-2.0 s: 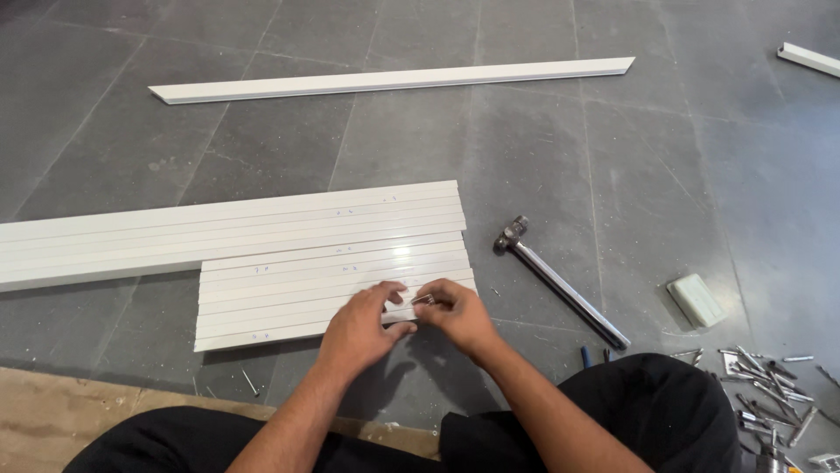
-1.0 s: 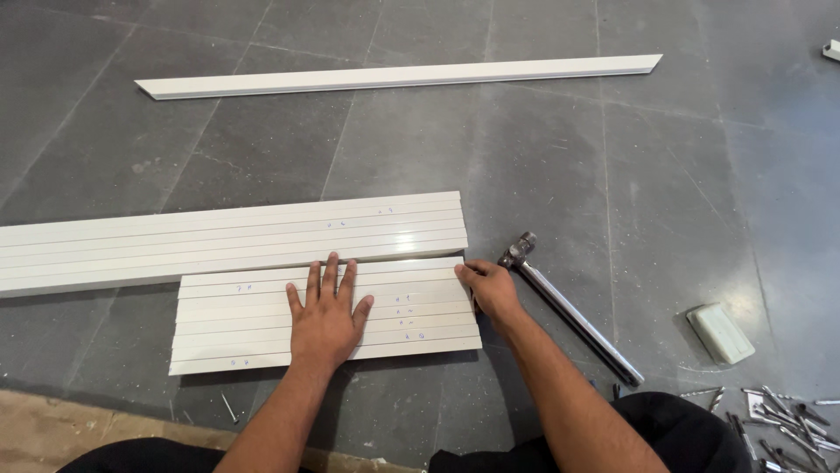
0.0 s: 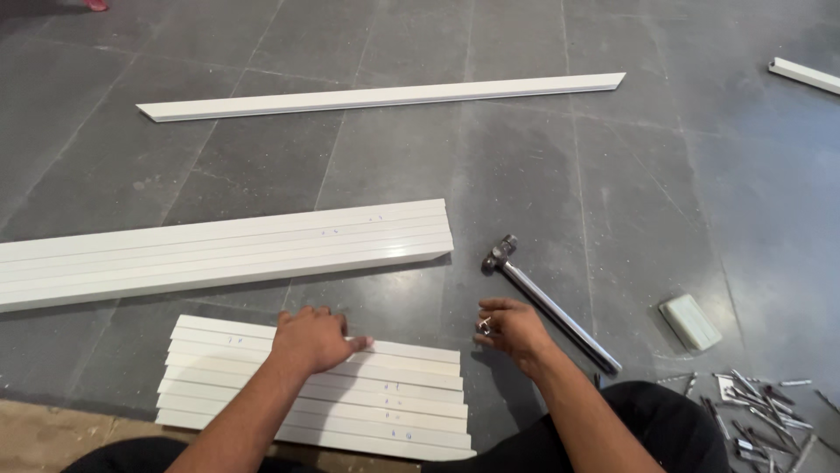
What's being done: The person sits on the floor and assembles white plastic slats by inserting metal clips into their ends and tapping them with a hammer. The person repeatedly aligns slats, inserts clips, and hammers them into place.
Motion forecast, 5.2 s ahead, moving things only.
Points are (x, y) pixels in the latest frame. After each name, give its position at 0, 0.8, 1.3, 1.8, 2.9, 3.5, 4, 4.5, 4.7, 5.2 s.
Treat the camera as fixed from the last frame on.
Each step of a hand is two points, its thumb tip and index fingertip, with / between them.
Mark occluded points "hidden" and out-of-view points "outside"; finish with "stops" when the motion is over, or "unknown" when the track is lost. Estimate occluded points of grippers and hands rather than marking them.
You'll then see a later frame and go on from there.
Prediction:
bundle of short white slats: (315, 388) (329, 377) stops
bundle of long white slats: (226, 252) (281, 273) (280, 276) (164, 286) (266, 270) (212, 273) (212, 273) (212, 273) (286, 312) (308, 288)
long white mitred slat: (383, 97) (383, 97) (383, 97) (410, 98) (284, 230) (220, 218) (168, 243) (251, 266) (251, 266) (297, 259)
small metal clip: (486, 325) (490, 274) (433, 145) hidden hidden hidden hidden hidden hidden hidden
left hand: (366, 347)/(341, 327) (402, 306)/(405, 234) (432, 322)/(429, 263) (457, 320)/(452, 308) (425, 326)/(424, 269) (350, 311)/(331, 270) outside (97, 326)/(65, 285) (367, 298)/(346, 236) (447, 309)/(420, 247)
right hand: (488, 318)/(480, 306) (499, 275)/(493, 261) (435, 152)/(437, 146) (451, 108)/(449, 92) (330, 243)/(340, 225) (445, 243)/(444, 231) (484, 235)/(479, 228) (510, 285)/(507, 276) (492, 300)/(517, 260) (494, 328)/(520, 263)

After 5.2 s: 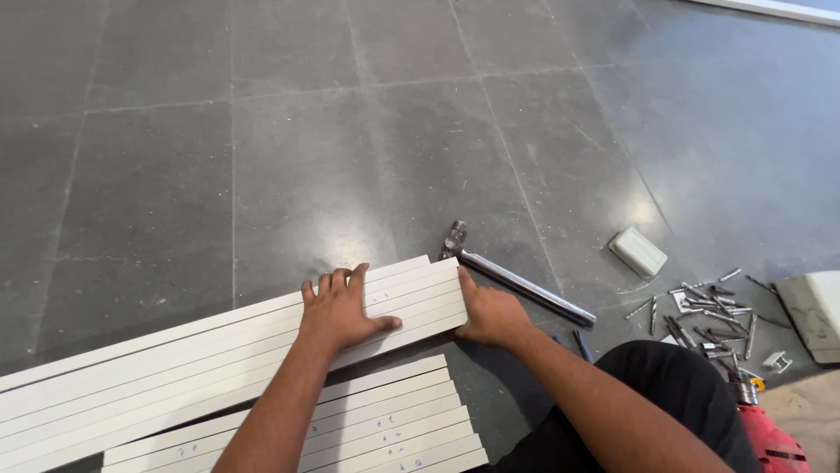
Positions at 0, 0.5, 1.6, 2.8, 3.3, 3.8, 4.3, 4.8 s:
bundle of short white slats: (322, 431) (322, 431) (322, 431) (289, 424) (289, 447) (253, 459) (253, 457) outside
bundle of long white slats: (236, 368) (245, 347) (256, 339) (37, 409) stops
long white mitred slat: (223, 319) (236, 302) (245, 298) hidden hidden hidden hidden hidden
left hand: (401, 328)/(361, 267) (399, 357)/(380, 258) (409, 337)/(379, 269) (307, 454)/(325, 452) (317, 470)/(318, 472) (290, 452)/outside (301, 452)/outside outside
right hand: (452, 333)/(465, 262) (436, 338)/(443, 267) (459, 306)/(442, 260) (321, 416)/(326, 350) (308, 411)/(314, 372) (282, 406)/(270, 372) (273, 418)/(264, 366) outside

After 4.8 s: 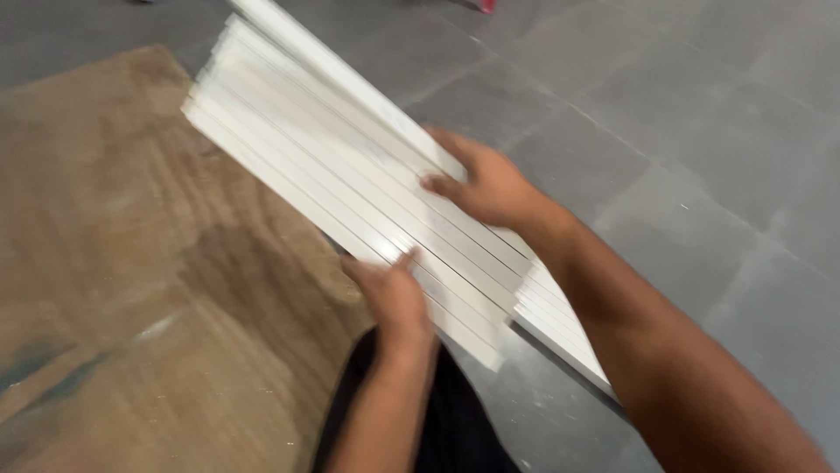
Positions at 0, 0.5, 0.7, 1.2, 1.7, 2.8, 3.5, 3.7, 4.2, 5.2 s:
bundle of short white slats: (365, 184) (164, 321) (146, 324) (172, 309) hidden hidden hidden hidden hidden hidden
bundle of long white slats: (564, 322) (564, 322) (564, 322) (564, 322) (492, 250) (496, 267) (489, 291) stops
long white mitred slat: hidden hidden hidden hidden hidden outside outside outside (781, 242) (582, 231)
left hand: (406, 256)/(347, 234) (165, 339)/(110, 360) (173, 356)/(113, 375) (237, 294)/(156, 282) (576, 366)/(616, 279) (577, 387)/(635, 326) (660, 334)/(654, 285) (704, 275)/(705, 231) (687, 254)/(696, 237) (522, 248)/(522, 232)
right hand: (425, 185)/(428, 130) (184, 325)/(224, 286) (186, 335)/(223, 311) (305, 214)/(336, 205) (694, 359)/(719, 346) (681, 379)/(686, 375) (718, 363)/(764, 356) (715, 371)/(743, 361) (722, 378)/(748, 363) (774, 404)/(790, 399)

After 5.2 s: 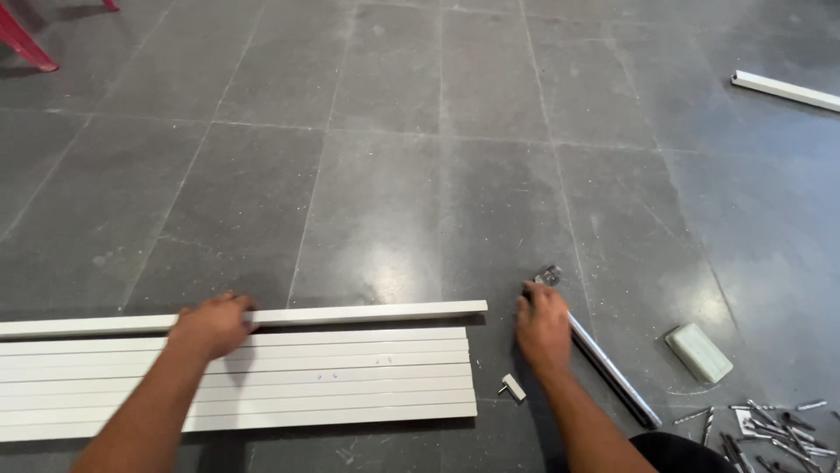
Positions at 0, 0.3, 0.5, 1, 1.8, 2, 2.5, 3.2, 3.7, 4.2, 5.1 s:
bundle of long white slats: (236, 382) (236, 382) (212, 382) (207, 388) (214, 384) (216, 392) (199, 393) (252, 377) stops
long white mitred slat: (243, 318) (212, 325) (209, 339) (197, 349) (210, 352) hidden hidden hidden hidden hidden hidden
long white slat: hidden hidden hidden hidden hidden hidden hidden (237, 428) (227, 439) (238, 437) (251, 441)
small metal clip: (512, 388) (512, 388) (512, 388) (512, 388) (512, 388) (512, 388) (503, 384) (471, 435) (446, 418) (461, 418) (460, 434)
left hand: (256, 327)/(250, 305) (362, 377)/(340, 305) (356, 365)/(329, 309) (359, 360)/(332, 310) (356, 358)/(337, 312) (372, 374)/(341, 312) (415, 416)/(427, 356) (467, 448)/(462, 406) (444, 426)/(436, 399) (455, 431)/(448, 408) (456, 446)/(453, 419)
right hand: (519, 298)/(526, 283) (475, 311)/(470, 295) (462, 339)/(464, 305) (465, 352)/(473, 318) (458, 349)/(465, 318) (493, 336)/(498, 312) (497, 387)/(504, 374) (465, 419)/(469, 409) (458, 409)/(459, 413) (482, 402)/(473, 413) (530, 343)/(530, 340)

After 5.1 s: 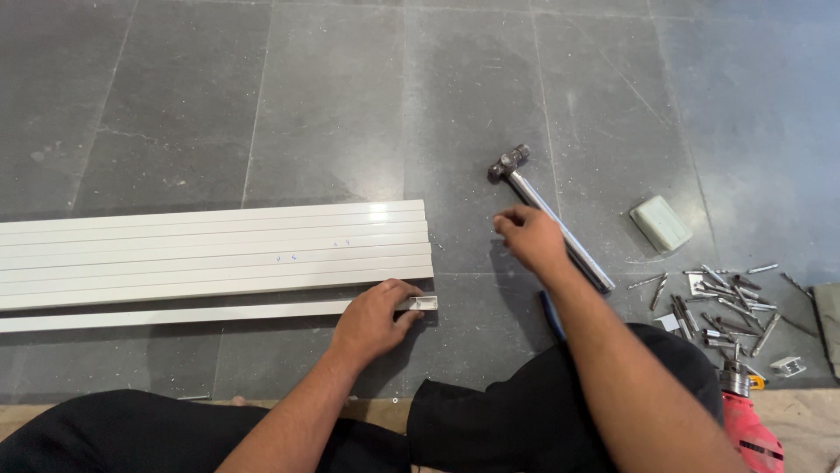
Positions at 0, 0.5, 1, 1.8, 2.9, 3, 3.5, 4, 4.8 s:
long white slat: hidden hidden hidden hidden hidden hidden (206, 290) (210, 296) (224, 297)
small metal clip: (423, 304) (426, 304) (426, 304) (426, 305) (420, 306) (421, 304) (420, 312) (418, 284) (422, 285)
ball-peen hammer: (549, 217) (548, 218) (522, 193) (459, 257) (502, 279) (500, 256) (462, 269) stops
left hand: (421, 316)/(419, 294) (423, 316)/(420, 296) (422, 316)/(419, 296) (421, 317)/(419, 298) (418, 316)/(416, 296) (418, 314)/(416, 295) (421, 320)/(415, 298) (413, 296)/(408, 277) (419, 298)/(416, 281)
right hand: (498, 223)/(499, 222) (532, 230)/(551, 206) (520, 197)/(528, 183) (443, 283)/(460, 271) (492, 284)/(501, 284) (495, 262)/(495, 263) (430, 270)/(451, 263) (435, 283)/(447, 274) (439, 283)/(447, 273)

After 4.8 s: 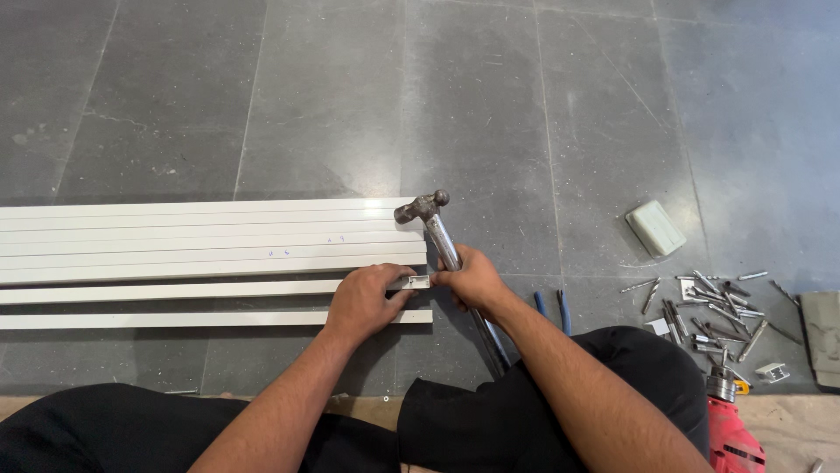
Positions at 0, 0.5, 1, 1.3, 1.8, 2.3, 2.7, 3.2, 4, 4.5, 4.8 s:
long white slat: (214, 289) (215, 289) (210, 290) (203, 294) (204, 298) (214, 306) stops
long white slat: hidden hidden hidden hidden (200, 267) (205, 272) (216, 277) (220, 277) (219, 278) (210, 275) (208, 275)
small metal clip: (416, 281) (412, 281) (414, 282) (412, 284) (399, 276) (405, 261) (413, 270) (414, 271) (415, 271) (413, 272) (403, 257)
ball-peen hammer: (458, 272) (458, 274) (484, 252) (495, 283) (459, 261) (460, 266) (457, 268) (458, 267) (461, 264) (498, 276) (480, 232)
left hand: (413, 294)/(411, 277) (412, 294)/(409, 275) (412, 293)/(410, 275) (407, 294)/(406, 272) (401, 282)/(391, 266) (406, 272)/(398, 253) (409, 284)/(407, 265) (411, 284)/(410, 264) (413, 285)/(408, 264) (411, 286)/(406, 267) (407, 270)/(400, 252)
right hand: (433, 279)/(441, 270) (418, 284)/(441, 271) (468, 264)/(482, 258) (462, 296)/(490, 292) (426, 252)/(446, 254) (430, 265)/(445, 255) (430, 270)/(444, 259) (430, 264)/(444, 257) (430, 246)/(443, 257) (461, 285)/(486, 283) (453, 213)/(465, 232)

